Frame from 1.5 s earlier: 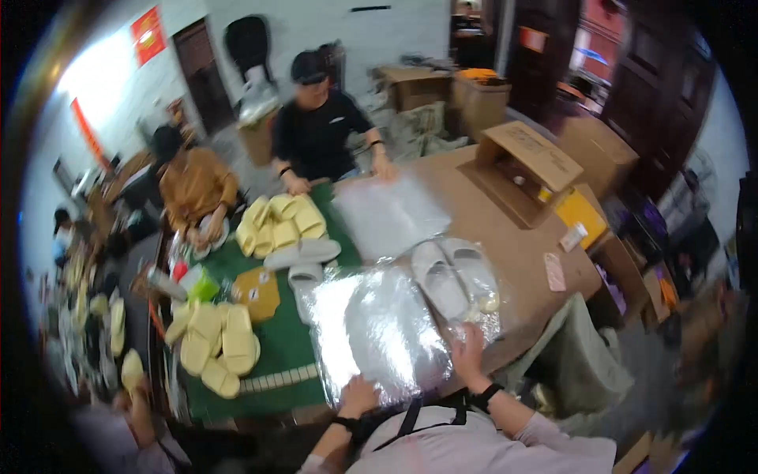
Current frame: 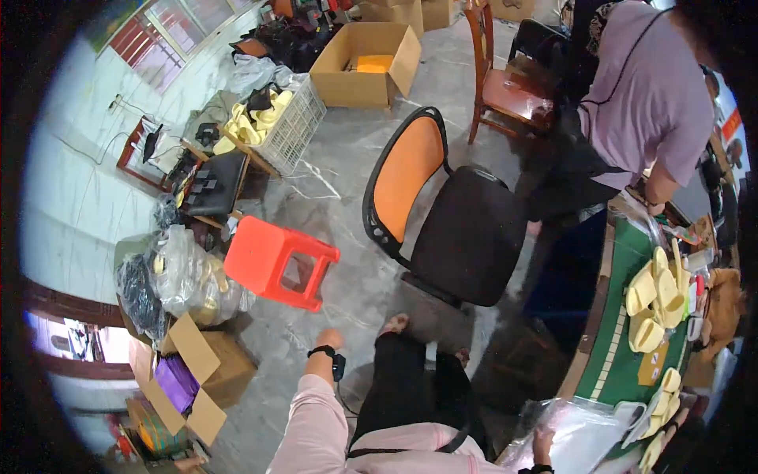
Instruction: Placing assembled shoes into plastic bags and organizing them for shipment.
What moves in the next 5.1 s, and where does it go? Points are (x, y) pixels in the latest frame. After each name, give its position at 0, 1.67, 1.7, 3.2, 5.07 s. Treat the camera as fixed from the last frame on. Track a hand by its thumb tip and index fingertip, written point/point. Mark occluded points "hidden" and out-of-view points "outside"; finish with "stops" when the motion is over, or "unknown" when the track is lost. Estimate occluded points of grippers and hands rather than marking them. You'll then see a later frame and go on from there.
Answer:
red plastic stool: (278, 262) (391, 326) (395, 328) hidden hidden
left hand: (339, 339)/(338, 338) (369, 315)/(367, 308) (374, 315)/(371, 309) (490, 354)/(488, 349) outside
right hand: (535, 431)/(546, 427) (507, 443)/(536, 442) (507, 441)/(536, 441) (508, 434)/(524, 430) (558, 420)/(564, 434)

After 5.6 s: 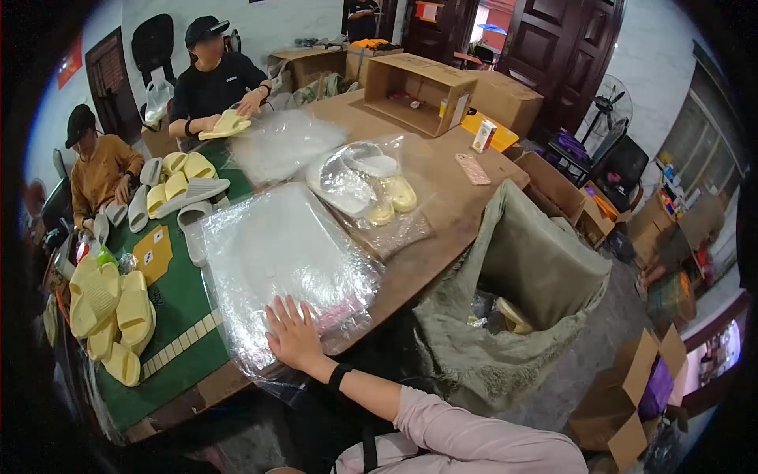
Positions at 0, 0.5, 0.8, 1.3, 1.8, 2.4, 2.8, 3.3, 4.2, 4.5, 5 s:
yellow slipper: (94, 300) (94, 300) (94, 300) (94, 300) (94, 300) (94, 300) (121, 280) (147, 257) (277, 313) (277, 311) (277, 306)
yellow slipper: hidden hidden hidden hidden hidden hidden (128, 332) (183, 314) (308, 273) stops
right hand: (270, 335)/(271, 307) (269, 336)/(269, 309) (272, 334)/(271, 307) (272, 336)/(270, 310) (275, 336)/(273, 309) (277, 337)/(274, 312) (278, 336)/(276, 310) (276, 335)/(274, 311) (281, 348)/(278, 315) (282, 345)/(281, 316) (300, 350)/(293, 320)

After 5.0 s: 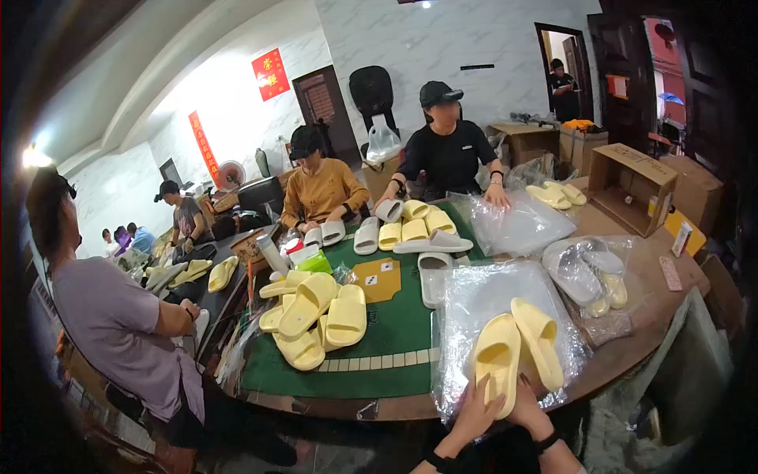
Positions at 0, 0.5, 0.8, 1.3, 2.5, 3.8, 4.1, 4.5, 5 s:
yellow slipper: (496, 361) (497, 364) (494, 366) (496, 365) (523, 437) outside (518, 465) (522, 435) (533, 407)
yellow slipper: (538, 341) (534, 339) (532, 339) (534, 342) (511, 395) (502, 435) (507, 418) (550, 391) (569, 370)
clear plastic bag: (507, 332) (507, 332) (507, 332) (507, 332) (507, 332) (508, 336) (508, 334) (508, 333) (521, 344)
left hand: (503, 395)/(487, 375) (504, 401)/(489, 378) (504, 407)/(499, 383) (503, 408)/(499, 384) (493, 424)/(495, 405) (475, 396)/(476, 389) (477, 391)/(478, 387) (477, 389)/(478, 381) (515, 413)/(524, 404)
right hand: (492, 404)/(498, 377) (534, 376)/(541, 358) (517, 381)/(523, 364) (520, 368)/(524, 367) (542, 441)/(524, 417) outside/(507, 460) (527, 470)/(508, 447) (529, 437)/(527, 423) (542, 409)/(546, 392)

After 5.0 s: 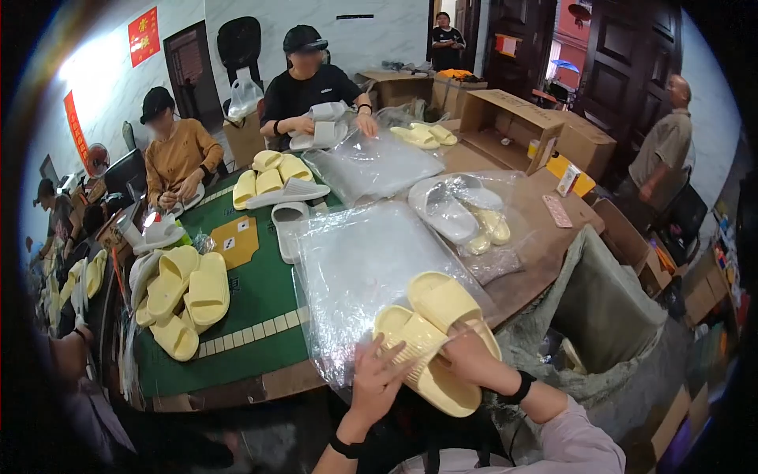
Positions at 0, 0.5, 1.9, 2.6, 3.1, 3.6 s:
yellow slipper: (424, 359) (378, 318) (396, 304) (384, 263) (463, 167) (480, 176)
yellow slipper: (454, 314) (409, 289) (423, 287) (416, 251) (479, 174) (489, 171)
clear plastic bag: (391, 294) (387, 293) (408, 296) (404, 257) (472, 170) (484, 173)
left hand: (406, 369)/(412, 359) (439, 392)/(448, 384) (380, 344)/(376, 332) (390, 356)/(387, 334) (386, 347)/(378, 326) (392, 354)/(388, 334)
right hand: (437, 358)/(435, 340) (390, 317)/(390, 303) (465, 324)/(465, 315) (469, 226)/(472, 209) (471, 192)/(473, 183) (413, 306)/(413, 288)

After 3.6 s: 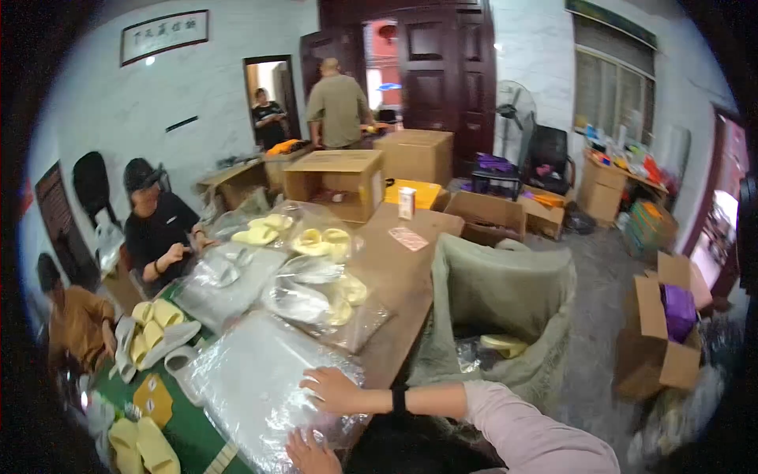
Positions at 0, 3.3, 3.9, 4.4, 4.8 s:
yellow slipper: (158, 448) (158, 448) (158, 456) (200, 400) (252, 337)
left hand: (325, 445)/(309, 430) (186, 464)/(165, 466) (185, 459)/(178, 451) (202, 420)/(207, 407) (229, 440)/(238, 429)
right hand: (312, 399)/(303, 384) (332, 454)/(318, 431) (321, 453)/(309, 430) (309, 455)/(298, 432) (303, 456)/(291, 432)

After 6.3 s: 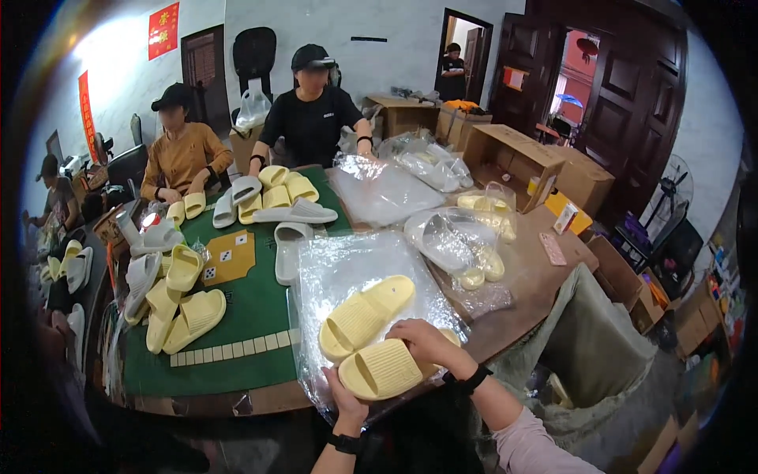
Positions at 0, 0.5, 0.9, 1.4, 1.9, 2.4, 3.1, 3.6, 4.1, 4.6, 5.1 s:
yellow slipper: (394, 365) (395, 357) (400, 351) (398, 363) (410, 443) (412, 449) (424, 467) (423, 467) (434, 417) (396, 349) (369, 347)
yellow slipper: (367, 315) (367, 319) (414, 307) (411, 315) (392, 405) (394, 413) (394, 425) (392, 425) (450, 371) (432, 320) (400, 318)
clear plastic bag: (373, 314) (373, 314) (373, 314) (373, 314) (373, 314) (373, 314) (374, 310) (373, 314) (373, 318) (388, 324) (380, 330)
left hand: (326, 369)/(346, 355) (331, 364)/(347, 350) (364, 382)/(352, 363) (357, 394)/(351, 369) (351, 386)/(353, 368) (365, 394)/(366, 374) (366, 386)/(369, 371) (362, 377)/(362, 361) (385, 379)/(390, 359) (435, 409)/(450, 390) (402, 386)/(408, 370)
right hand: (395, 344)/(391, 336) (382, 339)/(378, 328) (405, 341)/(410, 327) (412, 349)/(413, 332) (426, 429)/(412, 417) (427, 440)/(412, 427) (426, 450)/(408, 436) (424, 449)/(405, 435) (449, 397)/(445, 380) (417, 348)/(422, 329) (429, 406)/(441, 380)

